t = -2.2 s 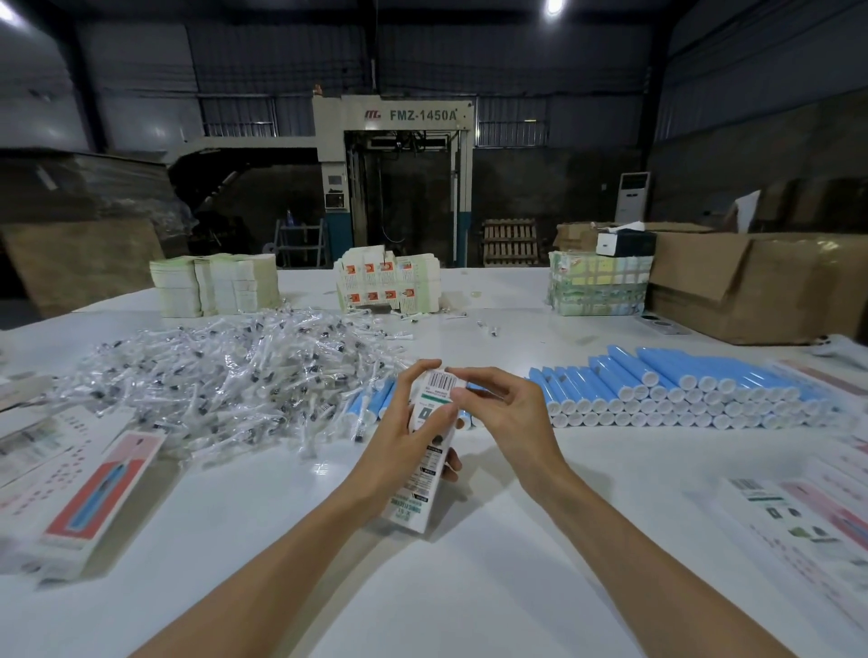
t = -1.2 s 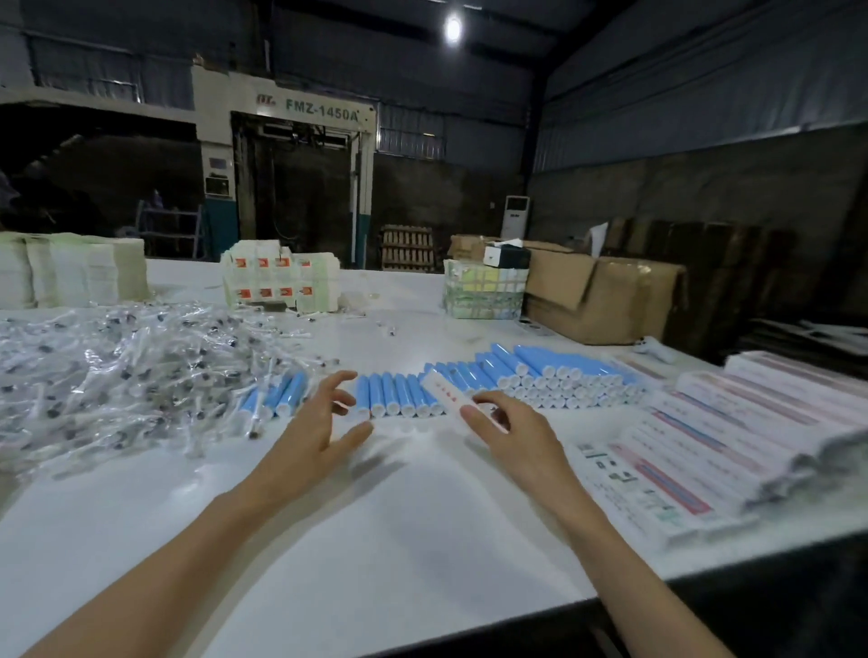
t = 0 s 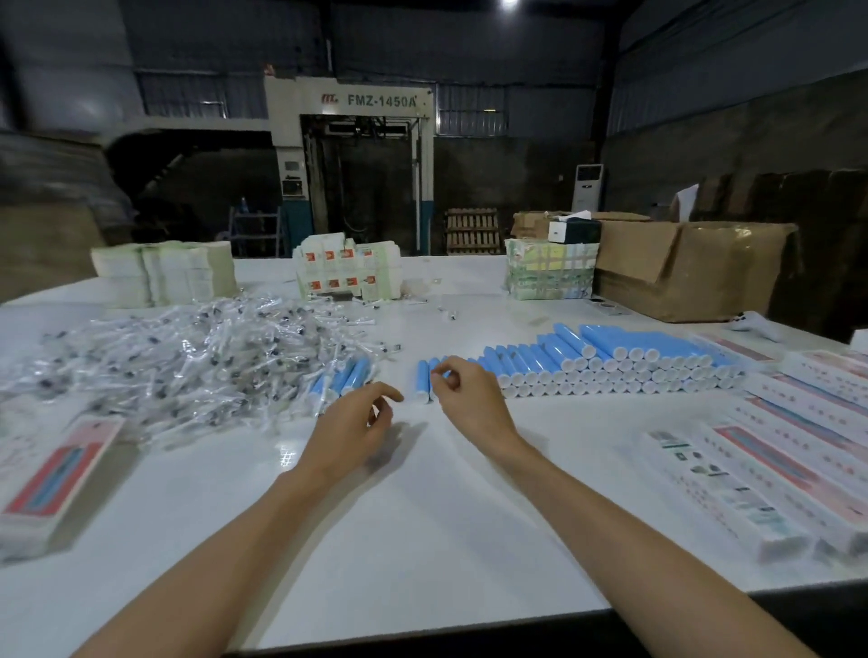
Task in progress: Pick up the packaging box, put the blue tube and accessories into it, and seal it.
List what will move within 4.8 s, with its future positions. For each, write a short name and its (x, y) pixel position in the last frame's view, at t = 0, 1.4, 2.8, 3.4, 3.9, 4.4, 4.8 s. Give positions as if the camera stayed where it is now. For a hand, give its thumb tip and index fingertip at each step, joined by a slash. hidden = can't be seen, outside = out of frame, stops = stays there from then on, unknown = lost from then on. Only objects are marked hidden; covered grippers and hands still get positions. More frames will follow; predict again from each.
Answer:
white and pink packaging box: (57, 482) (126, 411) (315, 405) (352, 406) (353, 407) (288, 386) (291, 388)
blue tube: (357, 377) (357, 377) (383, 396) (407, 272) (386, 304) hidden hidden
left hand: (384, 408)/(400, 402) (165, 430)/(100, 389) (324, 370)/(316, 372) (366, 370)/(360, 355) (375, 371)/(368, 352) (294, 350)/(289, 343) (302, 352)/(292, 345)
right hand: (437, 377)/(434, 387) (411, 394)/(401, 400) (395, 403)/(393, 396) (404, 261)/(430, 249) (377, 307)/(385, 289) (403, 369)/(395, 359) (389, 385)/(377, 384)

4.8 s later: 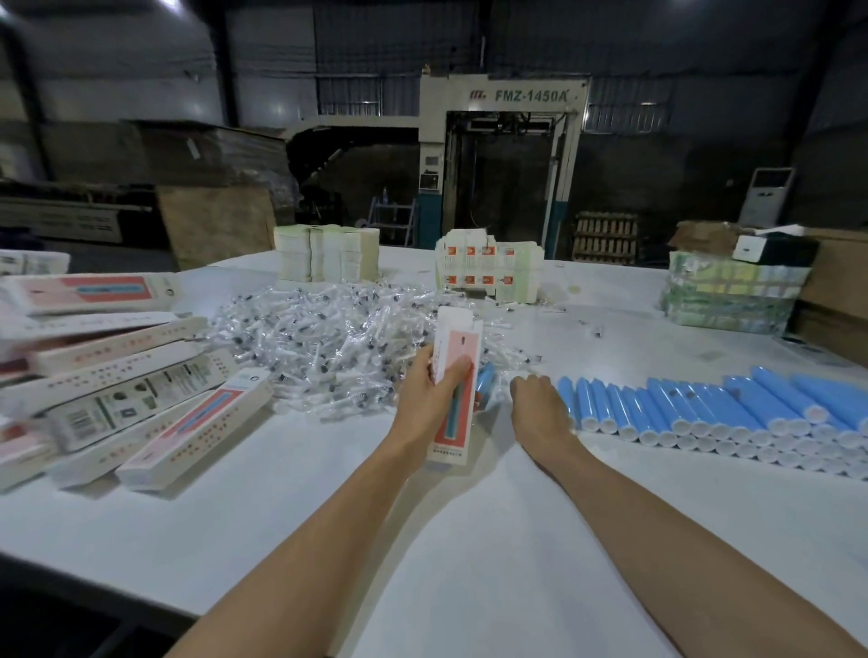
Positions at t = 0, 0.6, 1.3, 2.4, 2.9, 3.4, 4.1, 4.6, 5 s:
white and pink packaging box: (454, 391) (509, 419) (519, 427) (539, 433) (549, 463) (547, 475) (544, 471) (543, 469) (535, 466)
brush head in clear wrapper: hidden (599, 306) (552, 337) hidden hidden hidden hidden hidden hidden
left hand: (463, 353)/(453, 343) (529, 380)/(513, 360) (548, 390)/(534, 364) (553, 388)/(531, 327) (566, 413)/(548, 371) (573, 420)/(557, 379) (575, 422)/(552, 370) (573, 416)/(560, 358) (562, 411)/(544, 367)
right hand: (534, 401)/(520, 397) (590, 311)/(596, 271) (548, 324)/(556, 301) (562, 378)/(560, 354) (581, 372)/(568, 375) (586, 384)/(573, 377) (580, 379)/(568, 379) (580, 385)/(564, 377) (564, 394)/(554, 376)

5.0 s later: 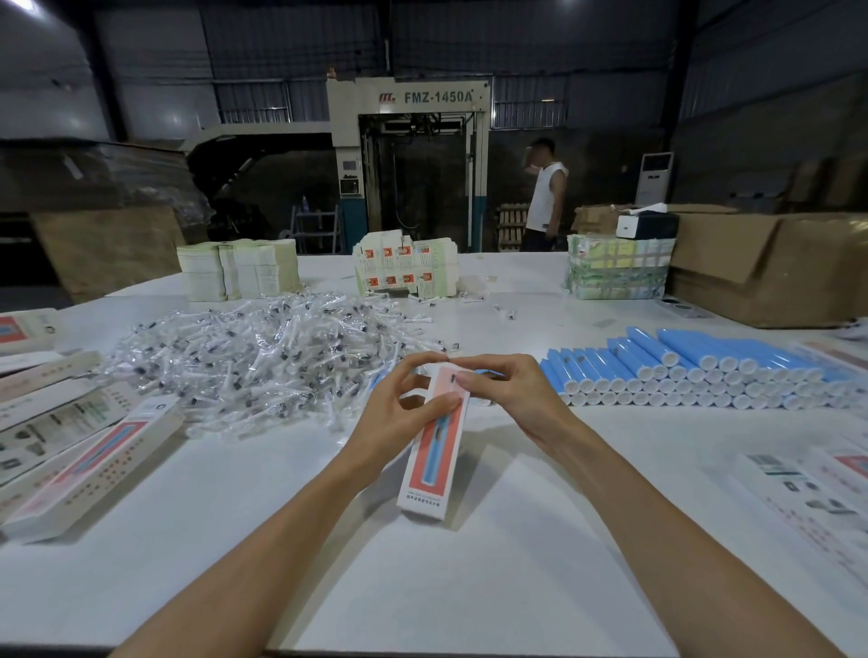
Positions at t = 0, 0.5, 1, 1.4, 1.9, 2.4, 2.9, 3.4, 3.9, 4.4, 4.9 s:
white and pink packaging box: (435, 440) (425, 418) (552, 404) outside outside outside hidden hidden hidden hidden hidden
white and pink packaging box: (95, 465) (95, 465) (95, 465) (95, 465) (95, 465) (95, 465) (95, 465) (99, 441) (290, 377) (354, 381) (353, 383)
left hand: (456, 388)/(440, 352) (424, 383)/(385, 371) (462, 399)/(451, 379) (458, 418)/(474, 402) (459, 420)/(477, 409) (442, 401)/(450, 417) (280, 387)/(260, 375) (142, 424)/(99, 462) (278, 344)/(296, 349) (346, 363)/(353, 362) (346, 363)/(356, 365)
right hand: (458, 372)/(450, 358) (413, 398)/(432, 365) (558, 426)/(563, 387) outside outside (469, 387)/(470, 387) (457, 401)/(450, 405) (459, 402)/(449, 405) (457, 407)/(445, 407) (422, 399)/(409, 382) (424, 401)/(424, 403)

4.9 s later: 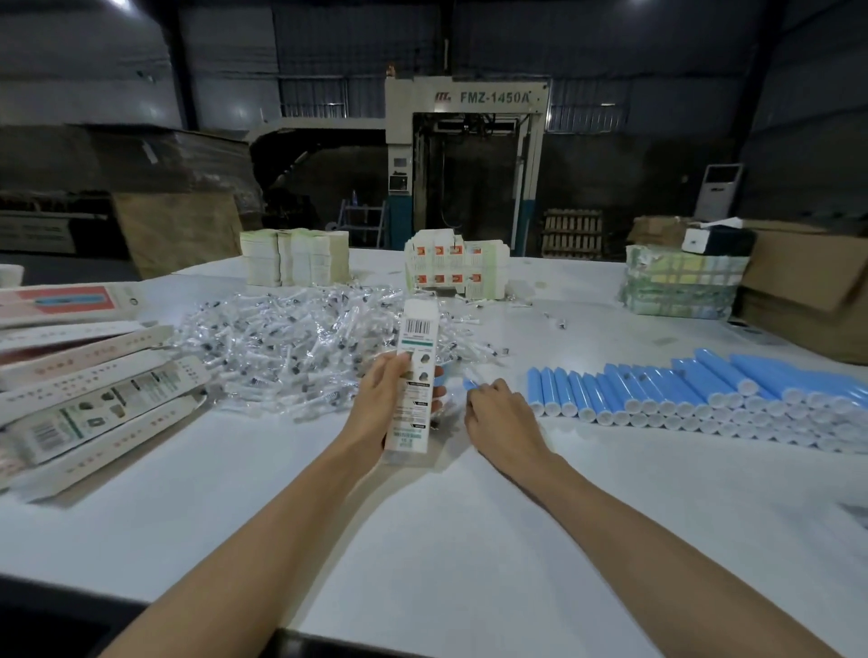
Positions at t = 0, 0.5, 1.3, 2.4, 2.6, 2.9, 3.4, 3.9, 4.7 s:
white and pink packaging box: (414, 380) (440, 395) (475, 421) (414, 377) (424, 384) (439, 393) (469, 414) (470, 412) (481, 413)
blue tube: (471, 387) (506, 375) (519, 305) hidden hidden hidden hidden hidden hidden
brush head in clear wrapper: hidden hidden hidden hidden hidden hidden (529, 295) (491, 311) hidden
left hand: (405, 359)/(413, 362) (433, 371)/(441, 370) (475, 393)/(485, 379) (408, 357)/(421, 356) (420, 361)/(433, 360) (436, 370)/(447, 368) (472, 388)/(473, 373) (475, 388)/(474, 370) (484, 392)/(449, 331)
right hand: (477, 405)/(476, 407) (526, 400)/(523, 381) (510, 305)/(530, 269) (507, 422)/(491, 398) (522, 422)/(511, 389) (512, 420)/(488, 372) (529, 294)/(549, 266) (489, 309)/(506, 290) (488, 370)/(500, 335)

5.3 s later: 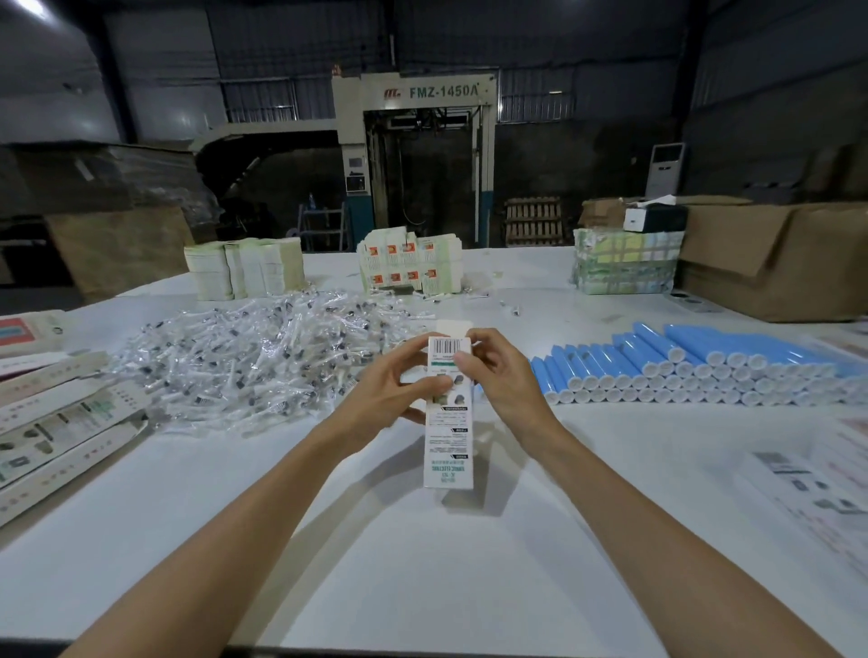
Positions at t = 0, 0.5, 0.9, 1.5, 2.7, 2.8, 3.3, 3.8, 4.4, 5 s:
white and pink packaging box: (449, 411) (438, 433) (438, 443) (438, 437) (437, 431) (437, 431) (439, 406) (570, 385) outside outside
left hand: (446, 378)/(447, 338) (443, 400)/(445, 358) (448, 405)/(440, 361) (453, 402)/(439, 352) (448, 393)/(434, 347) (448, 392)/(434, 348) (432, 380)/(410, 345) (456, 417)/(460, 377) (453, 423)/(471, 403) (448, 418)/(467, 408)
right hand: (456, 351)/(458, 343) (468, 353)/(466, 348) (472, 358)/(469, 359) (468, 352)/(460, 354) (462, 359)/(454, 353) (462, 357)/(454, 353) (441, 364)/(420, 374) (564, 364)/(557, 362) outside (615, 371)/(612, 384)

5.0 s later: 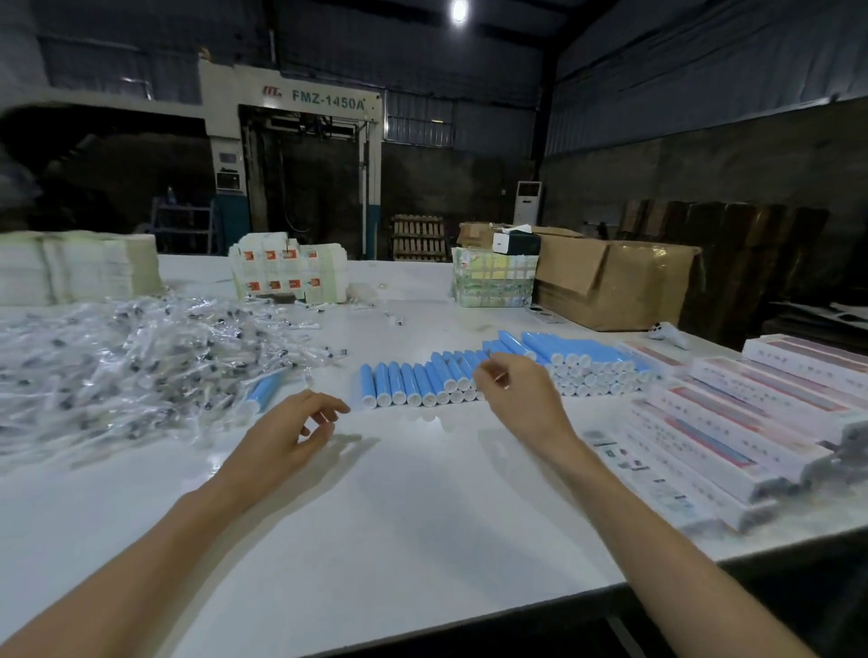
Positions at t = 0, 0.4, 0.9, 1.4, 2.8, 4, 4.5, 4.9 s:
white and pink packaging box: outside outside outside outside (232, 419) (228, 424) (243, 426) (157, 388)
blue tube: (368, 385) (368, 385) (368, 385) (368, 385) (368, 385) (329, 275) (302, 332) hidden
left hand: (328, 425)/(347, 413) (319, 421)/(311, 425) outside outside (266, 376)/(281, 398) (285, 371)/(297, 378) (294, 370)/(303, 371) (214, 341)/(237, 353)
right hand: (477, 370)/(475, 382) (349, 394)/(339, 405) (342, 396)/(332, 407) (339, 396)/(329, 408) (366, 409)/(380, 418) (322, 274)/(339, 263) (310, 329)/(305, 314) (314, 348)/(305, 339)

